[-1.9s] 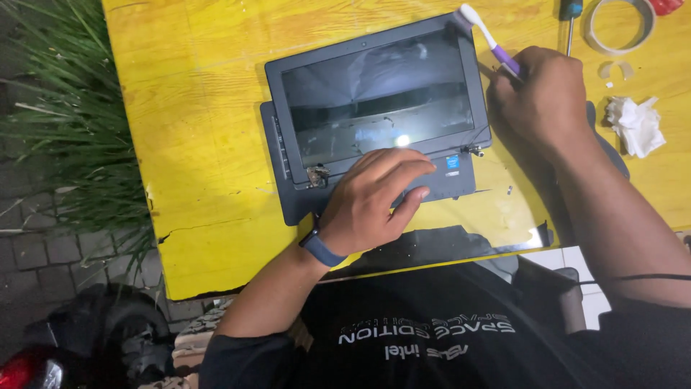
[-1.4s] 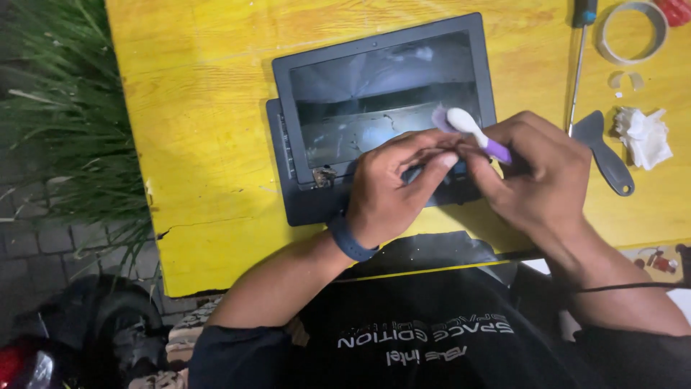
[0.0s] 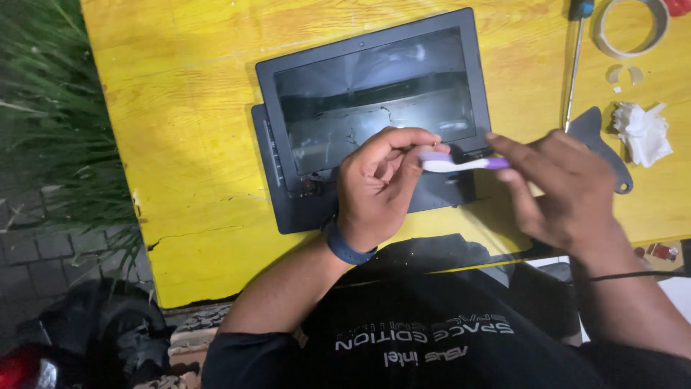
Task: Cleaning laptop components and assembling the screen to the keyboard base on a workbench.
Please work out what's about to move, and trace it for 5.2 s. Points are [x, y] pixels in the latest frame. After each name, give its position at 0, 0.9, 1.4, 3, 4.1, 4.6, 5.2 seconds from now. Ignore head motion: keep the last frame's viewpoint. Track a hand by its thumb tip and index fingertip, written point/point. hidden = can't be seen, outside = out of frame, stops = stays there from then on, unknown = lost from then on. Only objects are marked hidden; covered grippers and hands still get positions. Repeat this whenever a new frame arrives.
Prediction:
purple and white toothbrush: [475, 164] [479, 169] [486, 170] [501, 147] hidden [349, 183] [386, 195]
left hand: [425, 154]/[434, 143] [428, 156]/[434, 143] [435, 162]/[422, 133] [455, 170]/[449, 145] [308, 201]/[296, 166] [308, 189]/[310, 181] [310, 185]/[310, 185]
right hand: [510, 165]/[498, 142] [517, 166]/[509, 137] [524, 168]/[513, 143] [482, 184]/[482, 153] unknown

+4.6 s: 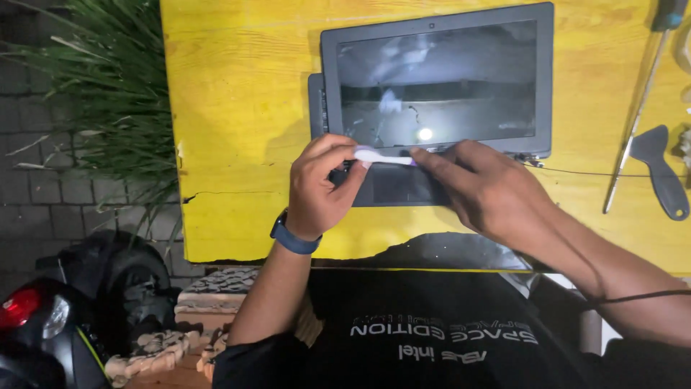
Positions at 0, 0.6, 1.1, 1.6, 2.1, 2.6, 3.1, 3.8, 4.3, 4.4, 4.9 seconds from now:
purple and white toothbrush: [408, 161] [442, 180] [418, 165] [441, 179] [490, 211] [575, 216] [466, 213] [435, 214] [444, 234] [425, 261] [466, 247]
ASUS laptop screen panel: [436, 86] [442, 87] [443, 84] [448, 90] [439, 98] [427, 109] [421, 138] [425, 126] [420, 131] [419, 131] [420, 152]
left hand: [365, 161]/[367, 154] [369, 157]/[368, 157] [370, 154]/[370, 157] [367, 157]/[367, 160] [368, 163]/[369, 153] [352, 167]/[356, 163] [374, 206]/[369, 184] [388, 207]/[382, 189] [384, 204]/[380, 189] [384, 206]/[380, 191] [415, 205]/[401, 204]
right hand: [437, 185]/[418, 153] [460, 210]/[444, 167] [436, 208]/[433, 158] [460, 205]/[441, 171] [512, 237]/[499, 207] [592, 236]/[590, 216] [489, 250]/[476, 222] [458, 254]/[442, 220] [471, 272]/[447, 238] [465, 281]/[434, 257] [503, 272]/[476, 245]

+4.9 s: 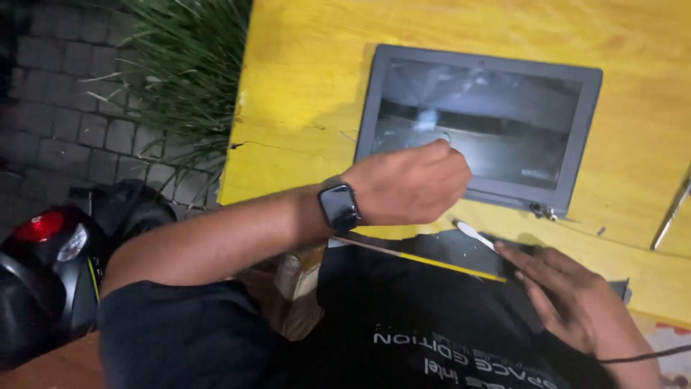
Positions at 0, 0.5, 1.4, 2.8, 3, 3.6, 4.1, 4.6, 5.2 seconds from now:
purple and white toothbrush: [493, 246] [576, 276] outside stops
left hand: [458, 179]/[443, 178] [387, 165]/[377, 129] [393, 188]/[383, 120] [392, 190]/[381, 124] [393, 189]/[381, 123] stops
right hand: [527, 279]/[504, 245] [599, 308]/[584, 273] outside outside outside outside outside outside outside

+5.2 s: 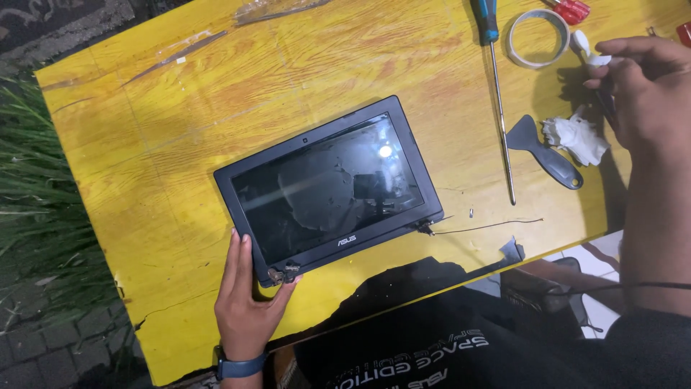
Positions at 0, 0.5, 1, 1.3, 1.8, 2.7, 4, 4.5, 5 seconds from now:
curved whitish tape scraps: [599, 61] [619, 47] [649, 89] [665, 113] [690, 150] hidden hidden hidden hidden
right hand: [615, 58]/[601, 49] [615, 55]/[626, 48] [679, 99]/[688, 107] outside [683, 142]/[687, 132] [683, 165]/outside [687, 162]/[676, 147] unknown

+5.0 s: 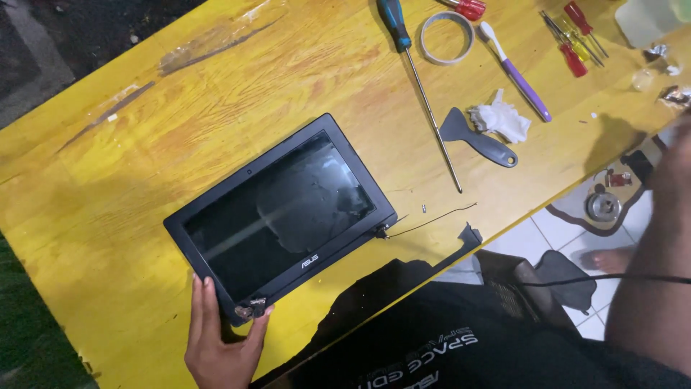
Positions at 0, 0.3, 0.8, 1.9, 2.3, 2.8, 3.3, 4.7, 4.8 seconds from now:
purple and white toothbrush: [512, 70] [512, 70] [512, 70] [512, 70] [512, 70] [512, 70] [512, 70] [499, 113] [463, 166]
left hand: [270, 310]/[207, 281] [272, 313]/[211, 282] [271, 312]/[210, 282] [246, 324]/[242, 307] [253, 323]/[246, 310] [313, 318]/[302, 298] [382, 247]/[383, 238] [355, 225]/[347, 210] [355, 223]/[348, 211]

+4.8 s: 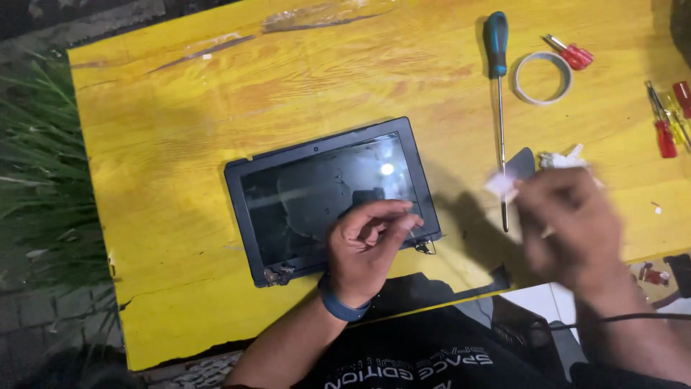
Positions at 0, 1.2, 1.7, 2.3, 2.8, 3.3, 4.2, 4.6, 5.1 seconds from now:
purple and white toothbrush: [529, 205] [471, 195] [466, 191] [448, 215] [440, 215] [445, 209] [471, 203] [463, 202] [468, 191]
right hand: [529, 206]/[517, 190] [478, 218]/[457, 170] [466, 204]/[442, 181] [460, 202]/[453, 199] [455, 226]/[434, 188] [460, 216]/[431, 185] [481, 205]/[449, 181] [466, 217]/[434, 188] [462, 203]/[447, 172]

